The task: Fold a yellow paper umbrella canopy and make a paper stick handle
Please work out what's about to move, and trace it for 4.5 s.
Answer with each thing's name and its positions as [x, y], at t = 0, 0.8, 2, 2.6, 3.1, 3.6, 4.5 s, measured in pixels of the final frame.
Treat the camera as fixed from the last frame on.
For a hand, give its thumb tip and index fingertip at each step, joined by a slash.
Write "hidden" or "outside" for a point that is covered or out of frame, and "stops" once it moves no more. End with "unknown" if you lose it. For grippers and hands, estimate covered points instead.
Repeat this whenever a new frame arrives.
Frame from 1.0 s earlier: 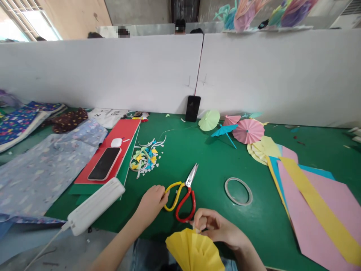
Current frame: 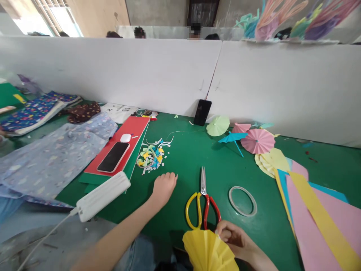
yellow pleated paper canopy: [209, 252] [202, 244] [216, 185] [220, 172] [220, 180] [220, 178] [218, 182]
scissors with red and yellow handles: [203, 201] [197, 194] [180, 178] stops
small white piece of tape: hidden hidden [217, 161] [229, 153] [226, 158] hidden hidden
left hand: [176, 183]/[174, 176] [186, 210]/[190, 201] [214, 160]/[211, 168] [209, 167]/[209, 157] [214, 163]/[211, 167] [215, 164]/[214, 170] [215, 161]/[208, 170]
right hand: [221, 245]/[219, 237] [209, 231]/[206, 221] [222, 177]/[218, 166] [233, 166]/[230, 155] [236, 172]/[227, 159] [223, 172]/[224, 172] [219, 173]/[222, 178]

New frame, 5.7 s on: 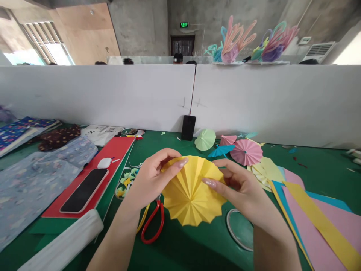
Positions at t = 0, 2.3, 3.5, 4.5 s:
yellow pleated paper canopy: [192, 191] [196, 197] [201, 190] [203, 193]
left hand: [184, 163]/[182, 165] [187, 153]/[189, 154] [196, 183]/[201, 153] [191, 184]/[192, 186]
right hand: [206, 180]/[206, 174] [212, 178]/[215, 202] [209, 179]/[201, 163] [207, 189]/[199, 186]

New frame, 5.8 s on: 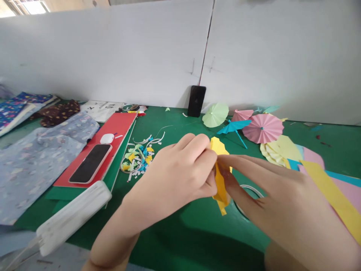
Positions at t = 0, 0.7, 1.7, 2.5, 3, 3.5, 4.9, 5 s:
yellow pleated paper canopy: [220, 175] [218, 172] [212, 165] [208, 177] [201, 168] [213, 176] [209, 173] [209, 173]
left hand: [201, 163]/[206, 163] [204, 163]/[209, 160] [163, 129]/[165, 133] [194, 152]/[200, 155] [188, 143]/[192, 142] [226, 169]/[216, 162] [188, 169]/[188, 178] [187, 171]/[188, 179]
right hand: [232, 171]/[231, 189] [230, 170]/[218, 165] [230, 164]/[216, 151] [223, 167]/[207, 147] [219, 171]/[207, 175] [234, 172]/[215, 174] [227, 176]/[208, 176] [228, 176]/[206, 176]

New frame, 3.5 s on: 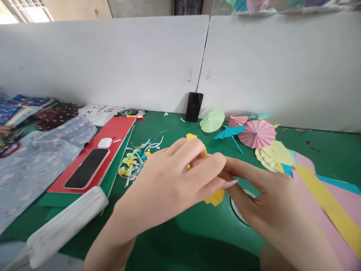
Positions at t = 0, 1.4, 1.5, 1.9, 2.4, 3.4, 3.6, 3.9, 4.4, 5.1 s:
left hand: [222, 174]/[213, 167] [186, 174]/[187, 182] [185, 176]/[186, 184] [184, 176]/[187, 186] [185, 177]/[189, 185] [189, 177]/[187, 187] [193, 183]/[188, 190] [190, 178]/[187, 191] [185, 178]/[189, 188] [195, 179]/[188, 188]
right hand: [230, 176]/[213, 178] [223, 180]/[205, 180] [224, 181]/[204, 180] [223, 180]/[203, 181] [226, 180]/[206, 184] [225, 185]/[212, 192] [222, 185]/[212, 195] [221, 185]/[210, 193] [220, 182]/[211, 192] [226, 185]/[211, 191]

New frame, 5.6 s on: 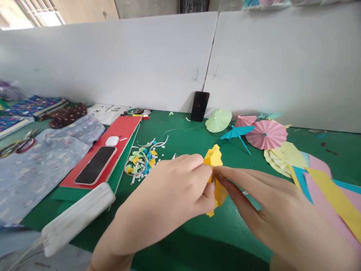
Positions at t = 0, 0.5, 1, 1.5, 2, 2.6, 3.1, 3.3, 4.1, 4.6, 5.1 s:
yellow pleated paper canopy: [216, 181] [215, 180] [213, 177] [210, 192] [212, 209] [208, 201] [223, 215] [229, 224] [233, 221] [233, 217] [235, 212]
left hand: [199, 178]/[195, 191] [197, 178]/[194, 191] [156, 141]/[154, 149] [202, 189]/[209, 159] [211, 195]/[198, 196] [210, 178]/[200, 189] [210, 173]/[202, 186] [220, 173]/[207, 190] [228, 167]/[214, 185] [221, 159]/[208, 180] [218, 161]/[207, 180]
right hand: [233, 186]/[220, 192] [234, 183]/[220, 189] [234, 179]/[219, 178] [233, 190]/[217, 198] [233, 196]/[219, 207] [218, 194]/[211, 199] [221, 190]/[220, 203] [224, 190]/[225, 202] [234, 194]/[232, 209] [231, 191]/[231, 197] [237, 179]/[233, 193]

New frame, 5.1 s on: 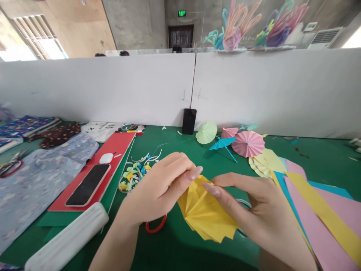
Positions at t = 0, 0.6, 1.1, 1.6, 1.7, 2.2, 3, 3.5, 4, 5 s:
yellow pleated paper canopy: [206, 211] [209, 179] [207, 176] [210, 196] [211, 200] [212, 219] [200, 180] [206, 190] [198, 178] [199, 192]
small white piece of tape: hidden [214, 168] [231, 163] [224, 173] [222, 174] [219, 175] [218, 172] [200, 166] [203, 169] hidden
left hand: [194, 172]/[187, 188] [187, 162]/[190, 169] [182, 165]/[186, 170] [196, 176]/[197, 186] [199, 178]/[199, 188] [206, 189]/[203, 205] [174, 162]/[180, 174] [183, 181]/[192, 192] [223, 229]/[193, 171] [206, 204]/[202, 193]
right hand: [208, 185]/[208, 197] [212, 183]/[216, 173] [216, 185]/[231, 167] [220, 192]/[226, 182] [219, 194]/[225, 185] [218, 205]/[224, 190] [210, 189]/[215, 199] [211, 194]/[206, 182] [217, 191]/[213, 181] [219, 201]/[203, 195]

